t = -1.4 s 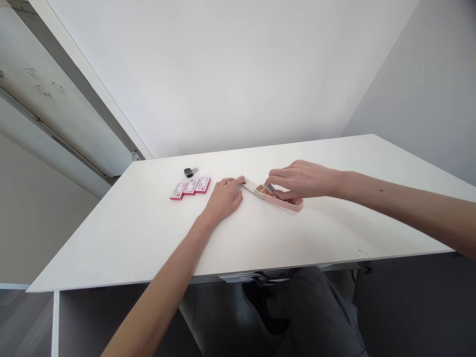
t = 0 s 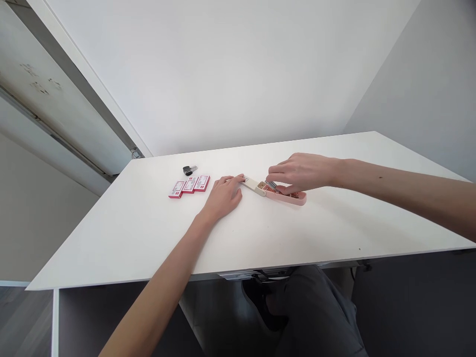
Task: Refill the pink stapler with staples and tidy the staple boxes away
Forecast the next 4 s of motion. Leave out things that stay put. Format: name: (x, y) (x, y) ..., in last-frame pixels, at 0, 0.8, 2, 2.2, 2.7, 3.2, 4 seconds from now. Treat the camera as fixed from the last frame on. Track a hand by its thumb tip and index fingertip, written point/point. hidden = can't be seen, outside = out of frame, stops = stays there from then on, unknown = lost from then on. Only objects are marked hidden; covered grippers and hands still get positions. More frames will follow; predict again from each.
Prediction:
pink stapler: (274, 193) (272, 200) (252, 189) (251, 190) (251, 190) (256, 197) (252, 193)
silver strip of staples: (272, 184) (269, 191) (252, 195) (251, 193) (252, 188) stops
left hand: (240, 191)/(247, 179) (244, 188)/(253, 184) (250, 190)/(249, 186) (248, 186)/(246, 187) (247, 189)/(244, 190) (270, 197)/(260, 195) (248, 191)/(242, 195)
right hand: (276, 185)/(277, 187) (270, 193)/(269, 198) (255, 201)/(259, 197) (255, 201)/(259, 199) (256, 200)/(260, 199) stops

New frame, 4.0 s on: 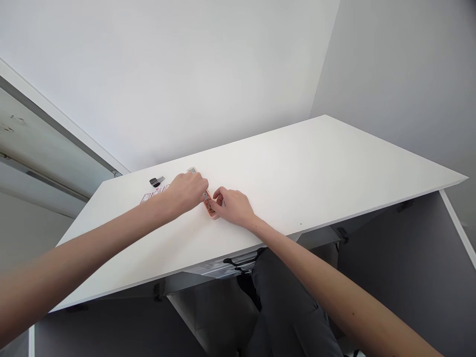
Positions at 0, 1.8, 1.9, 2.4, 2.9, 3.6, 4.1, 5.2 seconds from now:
left hand: (202, 197)/(196, 201) (204, 190)/(200, 186) (198, 197)/(195, 194) (202, 196)/(195, 194) (201, 196)/(194, 198) (204, 194)/(197, 195) (207, 194)/(199, 194) (196, 200)/(203, 192)
right hand: (210, 200)/(215, 201) (211, 200)/(216, 204) (211, 200)/(216, 204) (212, 200)/(216, 204) (210, 199)/(217, 205) (211, 200)/(216, 204) (211, 198)/(216, 202) (223, 188)/(222, 183)

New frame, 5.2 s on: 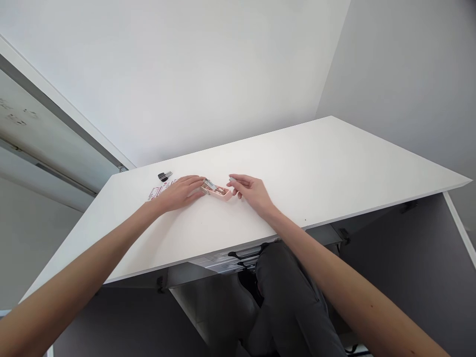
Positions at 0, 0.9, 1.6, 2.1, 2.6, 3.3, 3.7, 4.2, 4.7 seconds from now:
pink stapler: (216, 191) (236, 206) (234, 208) (242, 203) (216, 207) (253, 182) (256, 179) stops
red and white staple box: (155, 192) (155, 192) (155, 192) (155, 192) (155, 192) (155, 192) (153, 193) (175, 186) (225, 203)
red and white staple box: (164, 188) (164, 188) (164, 188) (164, 188) (164, 188) (164, 188) (164, 188) (184, 185) (235, 194)
red and white staple box: (173, 186) (173, 186) (173, 186) (173, 186) (173, 186) (173, 186) (173, 186) (194, 183) (250, 197)
left hand: (204, 193)/(209, 186) (223, 218)/(228, 202) (223, 219)/(227, 202) (222, 219)/(227, 203) (224, 222)/(197, 188) (216, 217)/(204, 193) (165, 209)/(153, 196) (191, 200)/(190, 184) (238, 207)/(233, 182)
right hand: (230, 181)/(229, 177) (243, 195)/(239, 198) (238, 199)/(236, 203) (257, 205)/(258, 193) (208, 204)/(212, 199) (254, 192)/(256, 180) (264, 203)/(265, 181) (260, 203)/(264, 176) (259, 204)/(260, 183)

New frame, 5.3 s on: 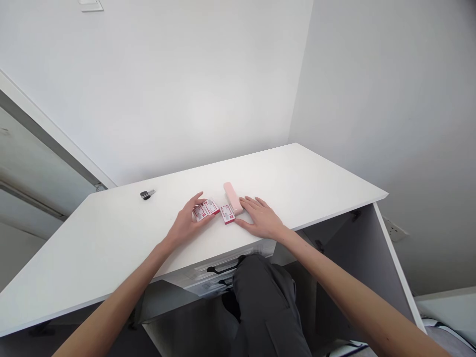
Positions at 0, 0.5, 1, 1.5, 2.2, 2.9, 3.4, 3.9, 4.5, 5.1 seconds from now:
red and white staple box: (199, 212) (215, 214) (213, 211) (213, 209) (224, 202) stops
red and white staple box: (210, 207) (225, 208) stops
small black and silver clip: (147, 194) (147, 194) (147, 194) (147, 194) (147, 194) (147, 194) (157, 195) (203, 191) (219, 195) (269, 175)
left hand: (213, 215)/(205, 193) (229, 220)/(223, 198) (217, 222)/(209, 195) (215, 217)/(205, 196) (228, 211)/(216, 192) (177, 197)/(167, 187) (160, 200)/(154, 192) (199, 197)/(201, 188) (206, 204)/(216, 190) (197, 198)/(202, 186)
right hand: (235, 219)/(237, 202) (236, 220)/(237, 203) (237, 220)/(238, 202) (237, 219)/(237, 203) (243, 209)/(245, 199) (244, 209)/(245, 201) (243, 210)/(244, 202) (244, 210)/(245, 204) (242, 210)/(243, 203) (241, 209)/(243, 194)

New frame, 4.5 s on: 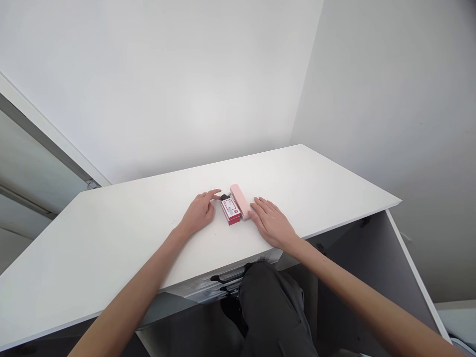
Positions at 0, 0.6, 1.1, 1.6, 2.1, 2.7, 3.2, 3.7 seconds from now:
pink stapler: (241, 201) (241, 201) (236, 194) (253, 187) (271, 182) (295, 176) stops
red and white staple box: (234, 221) (234, 221) (230, 226) (252, 215) (268, 204) (287, 190) stops
small black and silver clip: (225, 196) (278, 177) stops
left hand: (210, 207)/(222, 192) (201, 200)/(206, 187) (198, 196)/(199, 189) (201, 198)/(202, 192) (202, 200)/(205, 194) (204, 202)/(206, 204) (203, 202)/(199, 206) (204, 203)/(201, 206)
right hand: (251, 214)/(250, 206) (251, 213)/(251, 197) (234, 233)/(225, 227) (257, 212)/(249, 214) unknown

